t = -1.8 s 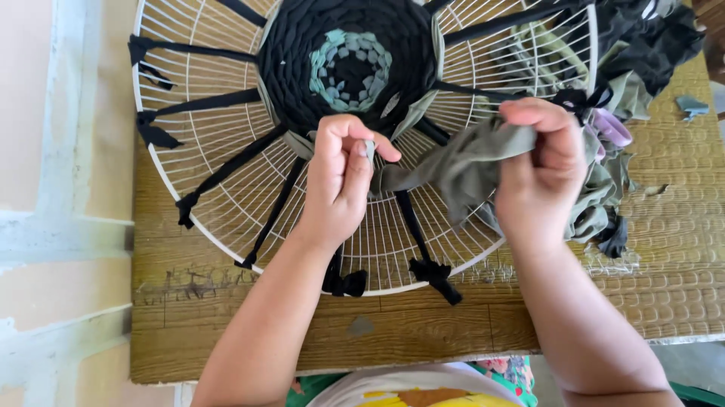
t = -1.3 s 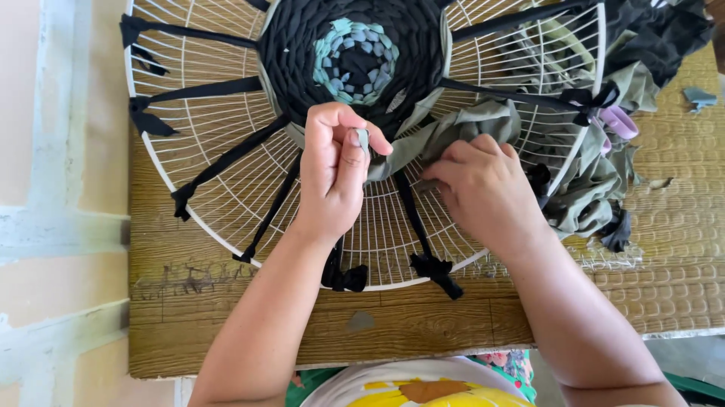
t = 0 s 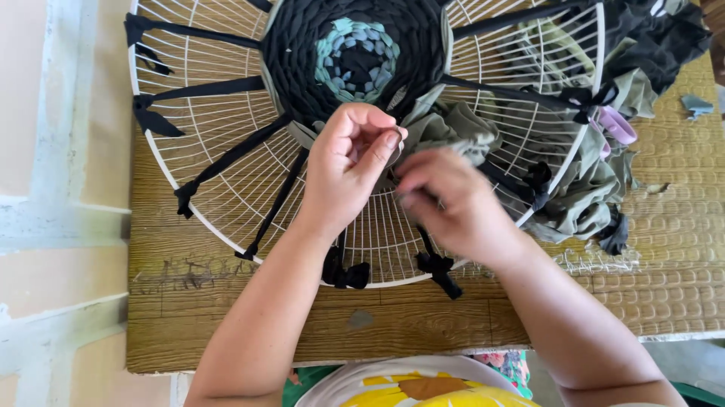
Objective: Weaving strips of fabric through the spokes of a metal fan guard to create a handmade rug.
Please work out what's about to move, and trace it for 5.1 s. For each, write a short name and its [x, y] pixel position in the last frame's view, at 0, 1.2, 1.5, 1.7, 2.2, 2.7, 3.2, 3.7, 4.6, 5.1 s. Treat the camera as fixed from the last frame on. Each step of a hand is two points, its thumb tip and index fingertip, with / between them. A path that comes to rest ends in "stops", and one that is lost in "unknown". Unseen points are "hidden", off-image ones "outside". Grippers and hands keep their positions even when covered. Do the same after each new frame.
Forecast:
long grey-green fabric strip: [444, 136] [441, 145] [442, 145] [444, 137] [441, 136] [444, 137] [443, 157] [438, 168] [441, 157] [428, 147]
left hand: [394, 137]/[386, 127] [434, 186]/[409, 129] [413, 161]/[424, 141] [414, 153]/[418, 155] [416, 151]/[414, 149] [422, 168]/[426, 159] [429, 171]/[440, 149] [422, 181]/[420, 173] [444, 185]/[444, 141] [351, 127]/[363, 134]
right hand: [406, 198]/[405, 188] [431, 168]/[433, 166] [434, 165]/[441, 164] [428, 165]/[431, 161] [431, 163]/[435, 153] [426, 166]/[431, 161] [448, 169]/[458, 160] [437, 184]/[440, 169] [450, 170]/[449, 166] [584, 113]/[571, 131]

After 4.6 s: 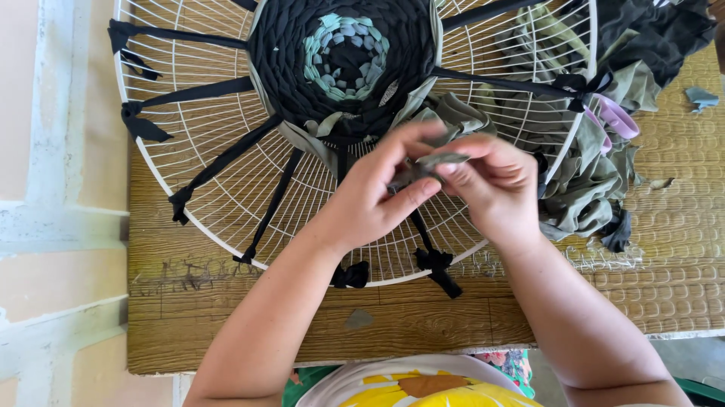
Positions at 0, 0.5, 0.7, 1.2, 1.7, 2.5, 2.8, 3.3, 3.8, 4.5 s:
long grey-green fabric strip: [439, 153] [425, 143] [412, 144] [414, 123] [446, 123] [444, 137] [443, 149] [427, 148] [442, 125] [452, 147]
left hand: [442, 181]/[442, 137] [348, 124]/[360, 131] [361, 127]/[374, 134] [369, 129]/[375, 140] [354, 115]/[361, 138] [388, 144]/[394, 150] [396, 154]/[401, 170] [393, 149]/[396, 158] [328, 104]/[351, 113] [399, 139]/[399, 145]
right hand: [449, 166]/[447, 162] [584, 107]/[571, 125] [418, 184]/[420, 156] [459, 128]/[496, 82] [576, 106]/[562, 109] [497, 123]/[537, 68] [485, 137]/[468, 136] [472, 158]/[449, 109] [588, 107]/[577, 113] [481, 138]/[462, 145]

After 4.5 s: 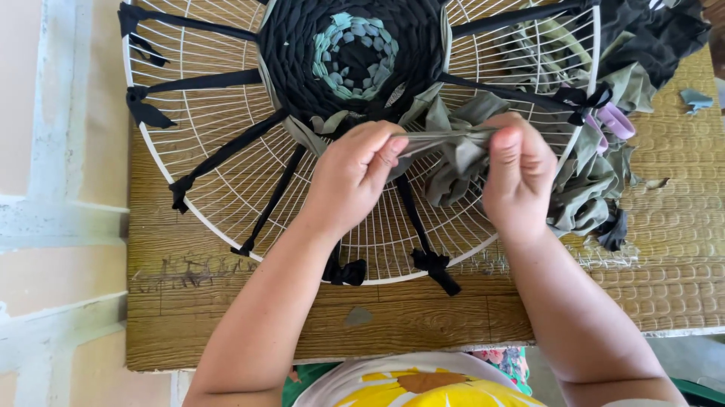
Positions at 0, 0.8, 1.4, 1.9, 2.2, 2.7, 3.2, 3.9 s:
long grey-green fabric strip: [458, 150] [460, 152] [448, 138] [460, 146] [441, 162] [441, 163] [450, 140] [460, 145]
left hand: [406, 141]/[405, 148] [428, 190]/[419, 186] [405, 151]/[413, 147] [377, 124]/[372, 130] [403, 148]/[398, 144] [413, 164]/[423, 155] [382, 125]/[380, 128] [376, 119]/[374, 117]
right hand: [487, 141]/[467, 148] [514, 118]/[516, 124] [430, 164]/[436, 137] [569, 109]/[567, 117] [483, 124]/[495, 99] [427, 160]/[436, 156] [515, 108]/[526, 105] [561, 104]/[550, 115]

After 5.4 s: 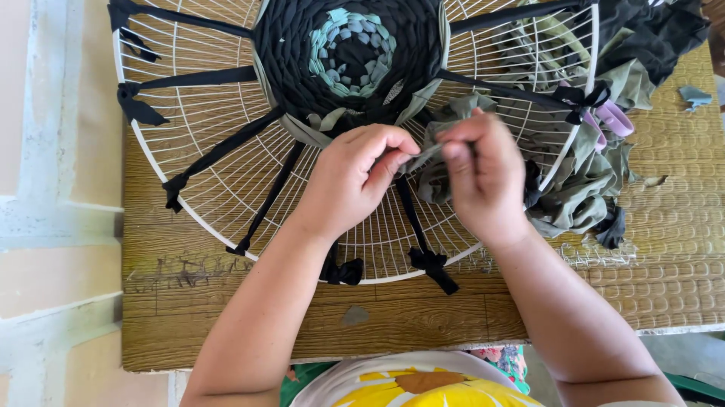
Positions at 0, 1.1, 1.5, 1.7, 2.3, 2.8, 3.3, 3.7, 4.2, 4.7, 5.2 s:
long grey-green fabric strip: [435, 156] [438, 157] [432, 159] [432, 157] [426, 155] [419, 152] [426, 150] [426, 150] [438, 154] [450, 146] [447, 149]
left hand: [409, 155]/[408, 148] [412, 164]/[415, 162] [404, 146]/[400, 143] [410, 152]/[404, 147] [389, 140]/[391, 127] [402, 151]/[402, 100] [378, 127]/[361, 111] [388, 137]/[402, 115] [408, 162]/[403, 168] [384, 141]/[384, 152] [388, 129]/[388, 117]
right hand: [445, 142]/[449, 143] [459, 128]/[452, 136] [444, 135]/[448, 123] [415, 162]/[419, 145] [433, 141]/[436, 139] [424, 153]/[426, 145] [449, 148]/[436, 144] [447, 147]/[446, 145] [468, 126]/[466, 137] [495, 104]/[499, 90] [517, 106]/[494, 127]

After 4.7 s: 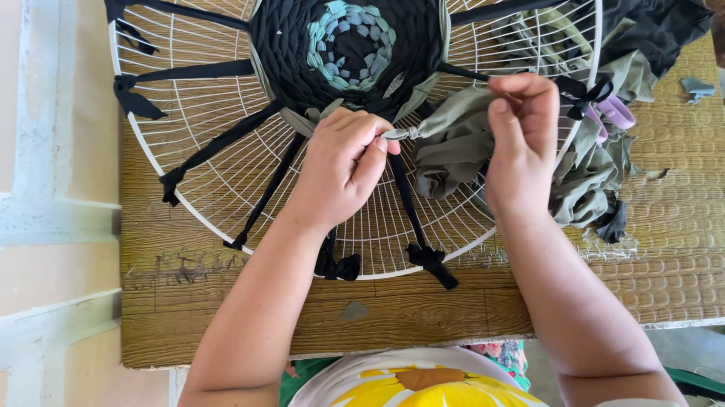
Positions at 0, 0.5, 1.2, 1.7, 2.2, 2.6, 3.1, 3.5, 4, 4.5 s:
white wire fan guard with woven rug: [351, 47] [351, 47] [351, 47] [378, 49] [374, 34] [370, 41] stops
long grey-green fabric strip: [453, 141] [450, 145] [447, 158] [469, 142] [441, 152] [417, 185] [387, 186] [387, 200] [448, 169] [469, 166]
left hand: [386, 137]/[386, 147] [390, 124]/[391, 112] [329, 98]/[334, 90] [456, 261]/[433, 253] [362, 177]/[346, 182] [412, 220]/[419, 145] [369, 209]/[380, 171] [383, 223]/[386, 179] [348, 163]/[345, 154] [387, 190]/[399, 165]
right hand: [500, 99]/[504, 85] [522, 101]/[498, 123] [447, 205]/[433, 142] [471, 153]/[460, 135] [459, 174]/[447, 159] [435, 208]/[418, 181] [429, 168]/[415, 157] [396, 233]/[391, 150] [475, 175]/[454, 136] [482, 178]/[474, 146]

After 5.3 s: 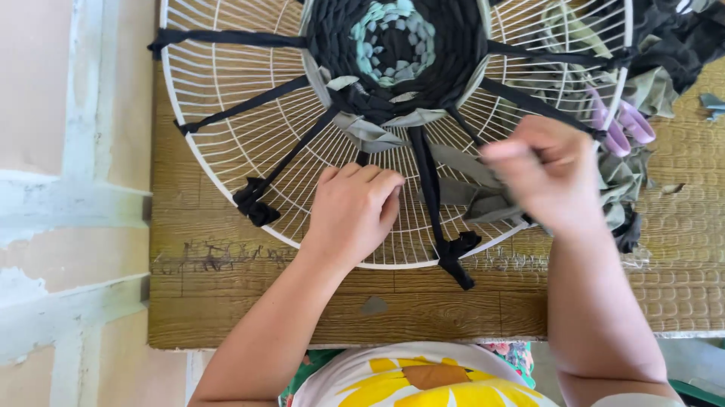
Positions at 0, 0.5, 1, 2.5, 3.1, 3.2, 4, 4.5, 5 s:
long grey-green fabric strip: [476, 187] [458, 175] [460, 190] [476, 196] [476, 196] [489, 185] [476, 183] [433, 202] [431, 202]
left hand: [389, 196]/[397, 187] [344, 126]/[360, 118] [370, 132]/[359, 138] [378, 123]/[393, 114] [422, 179]/[427, 144] [454, 228]/[451, 198] [394, 204]/[393, 159] [344, 53]/[341, 23] outside
right hand: [497, 152]/[502, 163] [452, 177]/[448, 162] [457, 164]/[441, 150] [461, 140]/[464, 140] [463, 132]/[472, 153] [488, 116]/[475, 135] [471, 134]/[461, 116] [426, 189]/[424, 172] [424, 187]/[421, 170]

